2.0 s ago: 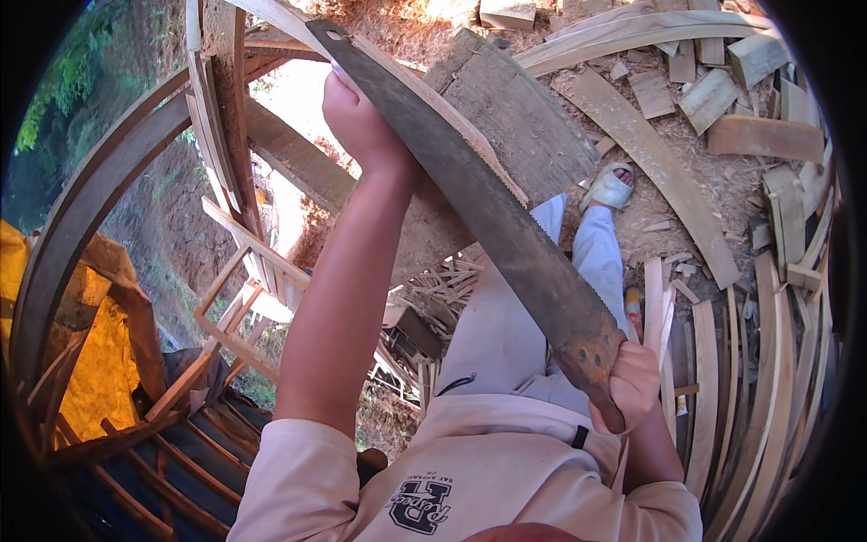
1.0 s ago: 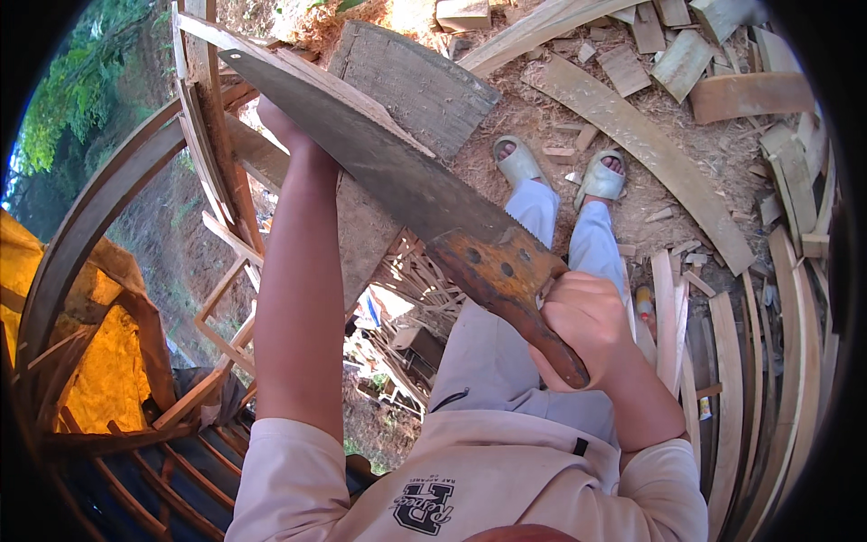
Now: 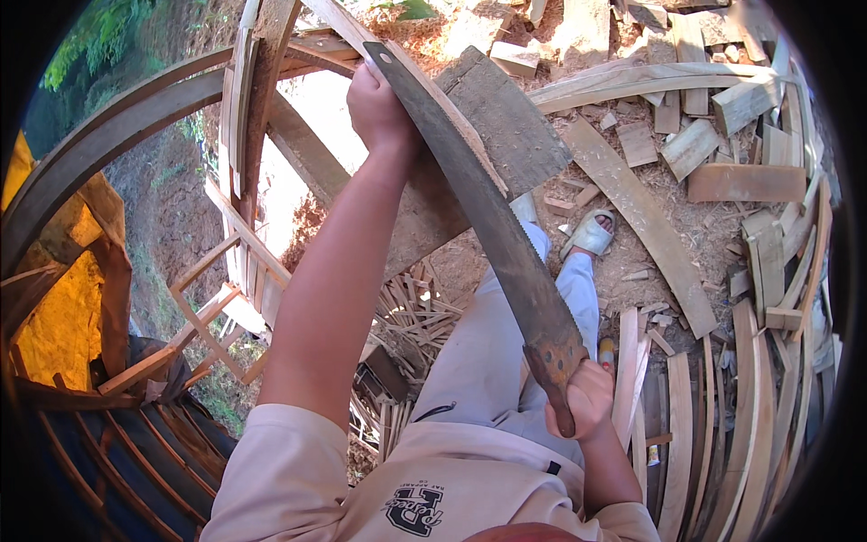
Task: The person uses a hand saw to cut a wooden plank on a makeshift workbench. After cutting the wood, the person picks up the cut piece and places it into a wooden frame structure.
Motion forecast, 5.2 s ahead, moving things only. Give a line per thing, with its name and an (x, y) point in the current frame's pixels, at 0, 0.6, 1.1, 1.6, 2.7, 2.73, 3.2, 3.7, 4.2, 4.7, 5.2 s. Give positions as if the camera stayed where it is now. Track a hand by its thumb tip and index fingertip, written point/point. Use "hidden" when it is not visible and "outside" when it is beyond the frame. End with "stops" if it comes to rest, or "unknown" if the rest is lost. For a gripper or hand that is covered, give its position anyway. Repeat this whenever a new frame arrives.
hand saw with wooden handle: (499, 224) (489, 208) (419, 114) (431, 143) (515, 178) (518, 182) (497, 160) (456, 152) (349, 389) outside (381, 74)
long narrow wooden plank: (400, 57) (415, 69) (410, 59) (442, 83) (441, 54) (440, 55) (445, 62) (428, 56) (411, 44) (270, 145) (226, 289)
left hand: (381, 55)/(399, 77) (373, 57)/(404, 80) (382, 55)/(409, 79) (395, 51)/(417, 71) (414, 47)/(436, 60) (414, 48)/(436, 62) (412, 47)/(438, 73) (404, 49)/(426, 70) (414, 60)/(432, 81) (276, 170)/(292, 177) (222, 294)/(250, 301)
right hand: (557, 395)/(564, 393) (568, 399)/(571, 390) (520, 296)/(526, 294) (516, 256)/(528, 279) (580, 341)/(580, 333) (580, 345)/(579, 337) (569, 331)/(571, 321) (543, 299)/(550, 305) (468, 448)/(494, 456) outside (452, 182)/(438, 169)

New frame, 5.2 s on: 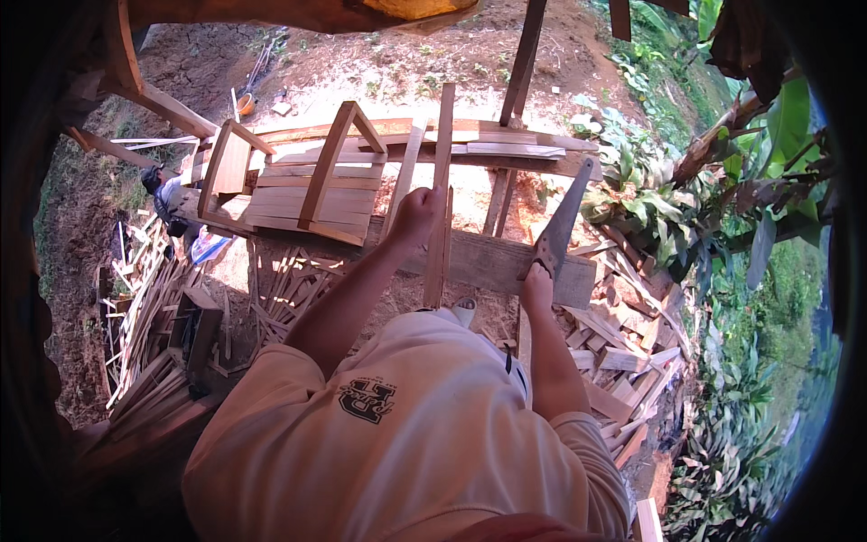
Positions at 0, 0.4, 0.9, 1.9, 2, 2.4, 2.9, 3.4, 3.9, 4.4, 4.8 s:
long narrow wooden plank: (440, 190) (495, 182) (582, 207) (583, 243) (582, 244) (584, 226) (594, 199) (610, 263) (613, 260) (616, 283) (602, 279)
left hand: (438, 188)/(432, 211) (491, 177)/(485, 200) (578, 199)/(571, 235) (574, 237)/(573, 271) (572, 238)/(570, 272) (601, 160)/(609, 186) (619, 173)/(623, 248) (661, 232)/(636, 303) (659, 227)/(633, 299) (679, 249)/(647, 317) (632, 172)/(623, 249)
right hand: (530, 281)/(534, 272) (518, 258)/(510, 267) (552, 285)/(544, 295) (576, 279)/(553, 284) (574, 279)/(552, 283) (574, 270)/(563, 269) (581, 311)/(558, 315) (592, 335)/(559, 324) (595, 338)/(565, 332) (612, 332)/(585, 336) (634, 357)/(618, 358)

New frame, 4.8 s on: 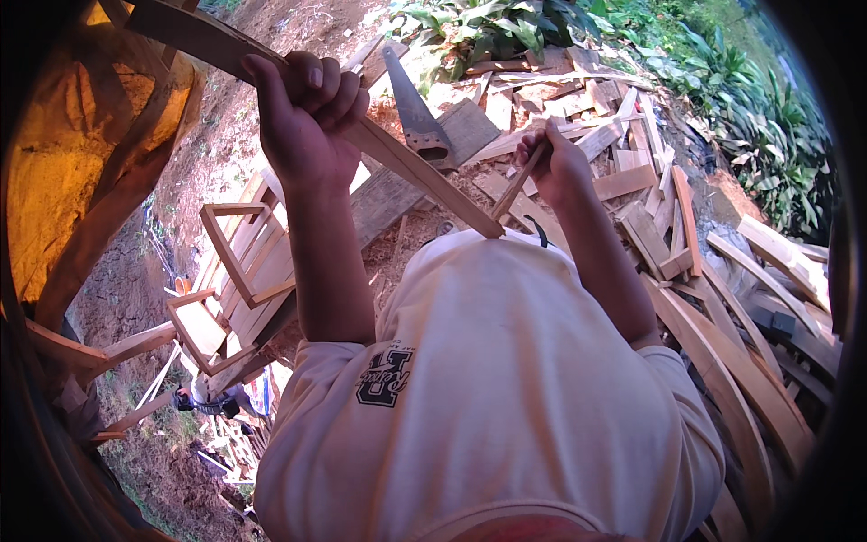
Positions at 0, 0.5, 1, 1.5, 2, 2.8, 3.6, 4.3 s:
long narrow wooden plank: (332, 115) (304, 162) (306, 161) (295, 170) (287, 175) (282, 182) (402, 182) (404, 218)
short thin wood offcut: (519, 180) (548, 170) hidden hidden hidden hidden hidden hidden
left hand: (243, 61)/(311, 86) (177, 151)/(215, 144) (175, 150)/(213, 143) (165, 160)/(203, 155) (160, 169)/(213, 170) (175, 190)/(214, 184) (397, 202)/(377, 188) (399, 247)/(397, 255)
right hand: (550, 122)/(537, 137) (580, 131)/(564, 136) (466, 166)/(462, 176) (453, 183)/(460, 205) (457, 170)/(473, 195) (489, 160)/(479, 171) (490, 132)/(490, 136) (446, 180)/(443, 169)

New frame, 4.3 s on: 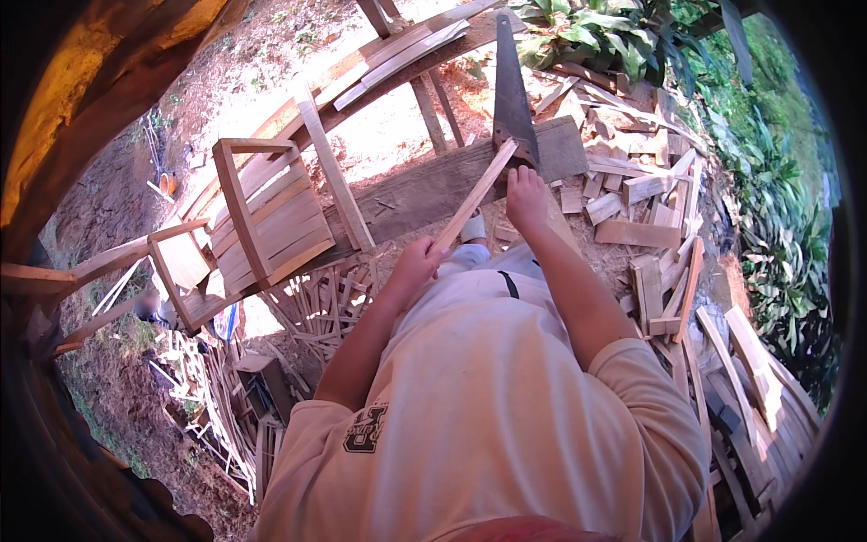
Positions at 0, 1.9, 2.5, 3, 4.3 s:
hand saw with wooden handle: (512, 108) (605, 153) (573, 112) (562, 80) (542, 87)
long narrow wooden plank: (461, 220) (474, 167) (479, 167) (481, 173) (477, 178)
left hand: (447, 251)/(440, 255) (504, 165)/(487, 132) (495, 135)/(481, 140) (485, 142)/(483, 160) (483, 147)/(482, 162)
right hand: (513, 190)/(515, 177) (657, 250)/(668, 251) (640, 216)/(654, 215) (642, 175)/(653, 171) (577, 129)/(585, 130)

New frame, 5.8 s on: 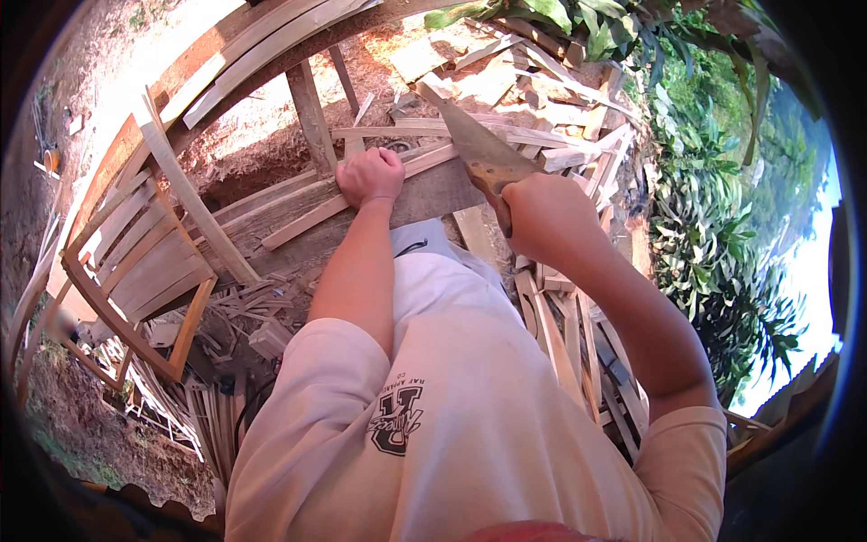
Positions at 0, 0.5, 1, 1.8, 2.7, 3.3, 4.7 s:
hand saw with wooden handle: (481, 149) (563, 138) (497, 178) (495, 162) (458, 125) (595, 138) (605, 319)
long narrow wooden plank: (375, 186) (379, 183) (376, 188) (375, 188) (371, 185) (377, 183) (438, 249)
left hand: (382, 149)/(379, 164) (382, 152)/(379, 165) (383, 150)/(379, 164) (382, 150)/(379, 164) (380, 154)/(377, 168) (385, 148)/(380, 162) (459, 261)/(445, 242)
right hand: (519, 220)/(524, 216) (592, 175)/(599, 177) (538, 247)/(553, 250) (538, 231)/(547, 229) (493, 167)/(499, 168) (607, 179)/(614, 182) (569, 358)/(570, 353)

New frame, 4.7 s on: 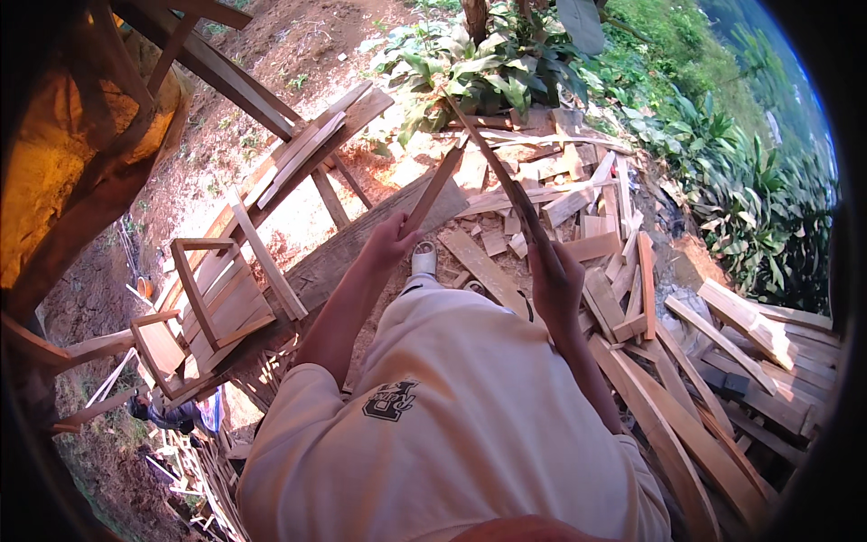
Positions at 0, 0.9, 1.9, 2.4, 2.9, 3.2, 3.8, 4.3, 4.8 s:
hand saw with wooden handle: (504, 179) (496, 178) (354, 196) (332, 193) (329, 194) (347, 180) (300, 215) stops
long narrow wooden plank: (404, 230) (426, 334) (332, 332) (322, 331) (318, 327) (297, 351) (293, 333) (317, 312) (318, 317)
left hand: (421, 234)/(411, 228) (461, 317)/(450, 302) (352, 331)/(347, 314) (337, 332)/(336, 320) (332, 324)/(327, 315) (308, 344)/(304, 342) (305, 338)/(302, 333) (327, 323)/(325, 316) (321, 325)/(320, 311)
right hand: (530, 250)/(535, 252) (513, 200)/(521, 200) (385, 243)/(404, 237) (364, 248)/(379, 254) (354, 226)/(359, 223) (363, 225)/(356, 213) (295, 231)/(304, 222) (348, 205)/(365, 200) (330, 232)/(347, 231)

